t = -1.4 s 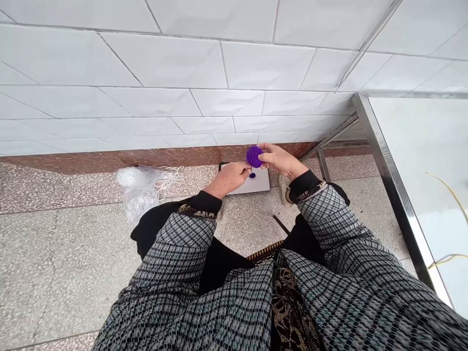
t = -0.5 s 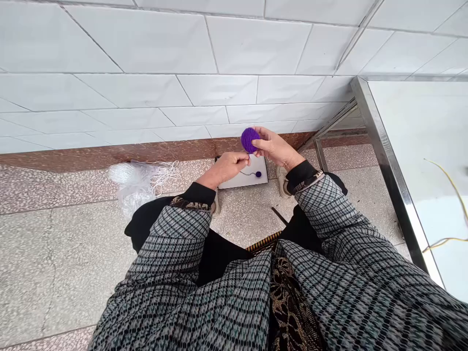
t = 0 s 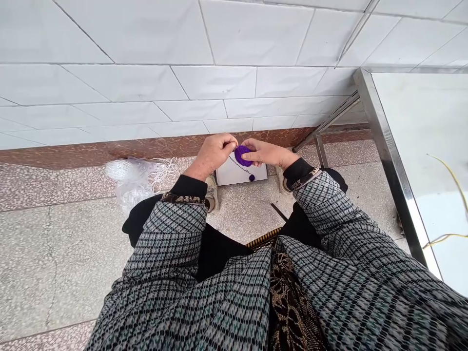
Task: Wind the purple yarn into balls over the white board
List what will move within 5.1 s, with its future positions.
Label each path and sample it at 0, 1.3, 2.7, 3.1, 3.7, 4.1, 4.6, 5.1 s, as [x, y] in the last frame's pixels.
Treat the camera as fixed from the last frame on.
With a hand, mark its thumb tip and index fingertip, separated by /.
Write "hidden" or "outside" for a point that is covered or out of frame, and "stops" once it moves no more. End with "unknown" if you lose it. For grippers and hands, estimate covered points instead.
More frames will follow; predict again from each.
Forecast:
large purple yarn ball: [244, 156] [245, 153] [250, 156] [245, 148] [246, 158] [251, 136] [252, 122] [251, 130]
small purple yarn ball: [252, 177] [248, 178] [242, 177] [241, 175] [254, 166] [261, 161] [261, 164] [257, 166]
left hand: [234, 145]/[235, 150] [236, 144]/[237, 149] [237, 153]/[240, 157] [236, 144]/[236, 149] [232, 144]/[235, 148] [244, 158]/[245, 163] [245, 158]/[246, 164] unknown
right hand: [241, 159]/[240, 150] [244, 158]/[242, 147] [248, 162]/[246, 147] [241, 152]/[242, 139] [243, 162]/[241, 150] [245, 140]/[251, 129] [245, 125]/[251, 118] [245, 135]/[246, 127]

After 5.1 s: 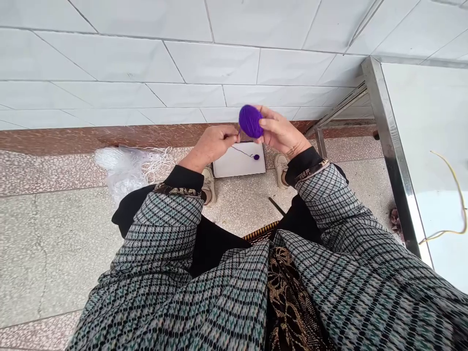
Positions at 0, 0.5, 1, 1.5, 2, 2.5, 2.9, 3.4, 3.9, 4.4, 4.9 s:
large purple yarn ball: [251, 121] [250, 136] [246, 128] [250, 140] [249, 126] [247, 137] [251, 155] [254, 123] [248, 149] [253, 133] [255, 114]
small purple yarn ball: [256, 159] [252, 161] [246, 170] [246, 172] [252, 171] [260, 164] hidden hidden hidden [255, 155] [259, 169]
right hand: [244, 125]/[245, 117] [250, 144]/[248, 130] [235, 126]/[244, 123] [244, 143]/[248, 132] [241, 128]/[247, 120] [242, 143]/[241, 131] [252, 159]/[247, 146] [245, 125]/[256, 117] [247, 153]/[242, 142] [245, 136]/[252, 126] [244, 111]/[252, 111]

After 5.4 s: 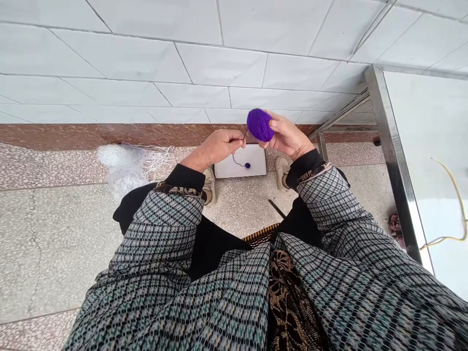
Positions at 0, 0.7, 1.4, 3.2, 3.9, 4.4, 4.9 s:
large purple yarn ball: [260, 125] [254, 151] [252, 148] hidden [252, 137] [265, 108] [258, 126]
small purple yarn ball: [247, 166] [232, 153] hidden [248, 169] [261, 172] [264, 171] [259, 170]
left hand: [241, 143]/[242, 149] [237, 144]/[238, 149] [236, 139]/[236, 145] [249, 152]/[246, 160] [244, 151]/[243, 157] [247, 154]/[244, 161] [237, 140]/[235, 148]
right hand: [254, 120]/[250, 121] [249, 155]/[246, 144] [247, 150]/[246, 136] unknown

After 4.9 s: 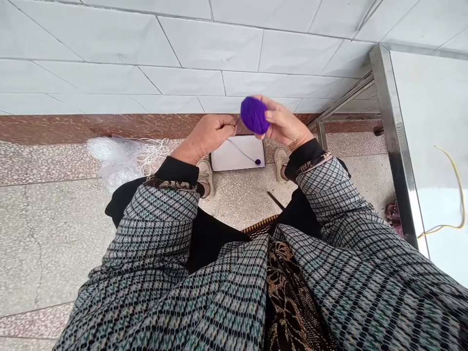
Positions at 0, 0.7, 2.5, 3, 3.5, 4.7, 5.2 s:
large purple yarn ball: [254, 115] [248, 142] [251, 116] [241, 146] [245, 105] [252, 123] [248, 152]
small purple yarn ball: [257, 162] [252, 164] [261, 164] [252, 166] [242, 166] [258, 163] [264, 170]
left hand: [234, 131]/[231, 139] [235, 135]/[234, 141] [233, 129]/[233, 136] [222, 129]/[224, 134] [242, 134]/[239, 141] [231, 139]/[227, 146] [234, 146]/[230, 151]
right hand: [250, 116]/[245, 107] [243, 148]/[243, 137] [245, 121]/[248, 113] [239, 153]/[233, 141] [237, 110]/[244, 97] [243, 129]/[244, 117] [252, 159]/[244, 145]

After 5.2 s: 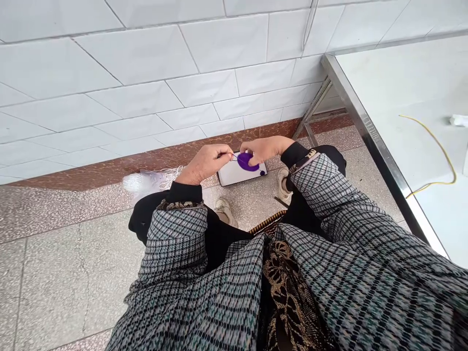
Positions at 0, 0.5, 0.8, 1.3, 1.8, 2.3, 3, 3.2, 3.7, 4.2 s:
large purple yarn ball: [247, 161] [239, 121] [243, 145] [236, 140] [242, 146] [237, 127] [239, 121] [244, 128] [241, 125] [244, 141]
small purple yarn ball: [263, 173] [260, 169] [260, 171] [260, 174] [258, 174] [253, 175] [256, 174] [248, 176] [236, 175] [228, 171]
left hand: [232, 156]/[231, 162] [242, 160]/[238, 166] [232, 151]/[231, 157] [231, 146]/[231, 153] [228, 147]/[229, 152] [239, 154]/[241, 159] [234, 150]/[236, 155] [242, 157]/[240, 163] [233, 148]/[236, 151] [237, 152]/[238, 157]
right hand: [251, 166]/[242, 156] [228, 123]/[238, 118] [242, 153]/[240, 140] [234, 145]/[233, 132] [239, 151]/[239, 142] [230, 130]/[237, 123] [230, 124]/[235, 119] [239, 131]/[244, 122] [231, 129]/[234, 122] [244, 148]/[240, 135]

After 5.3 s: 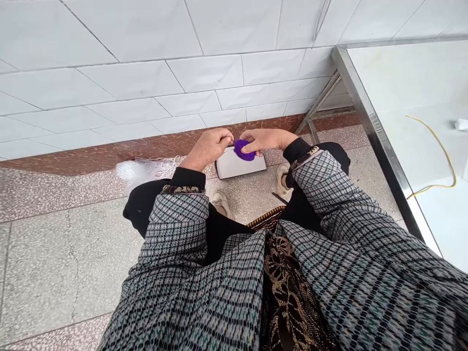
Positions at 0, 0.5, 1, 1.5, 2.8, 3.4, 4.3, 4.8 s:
large purple yarn ball: [244, 149] [246, 131] [241, 126] [244, 145] [247, 108] [243, 130] [242, 142] [249, 130]
small purple yarn ball: hidden [239, 162] [235, 171] [243, 172] [262, 164] [258, 159] [250, 166] [247, 172]
left hand: [229, 140]/[231, 145] [240, 147]/[240, 152] [236, 144]/[237, 149] [231, 139]/[233, 143] [243, 151]/[243, 156] [235, 141]/[234, 144] [230, 137]/[232, 141] [242, 151]/[242, 157]
right hand: [240, 157]/[240, 148] [238, 133]/[243, 123] [229, 125]/[236, 123] [237, 149]/[240, 142] [236, 110]/[244, 105] [235, 132]/[236, 123] [239, 145]/[237, 135] [247, 135]/[246, 130]

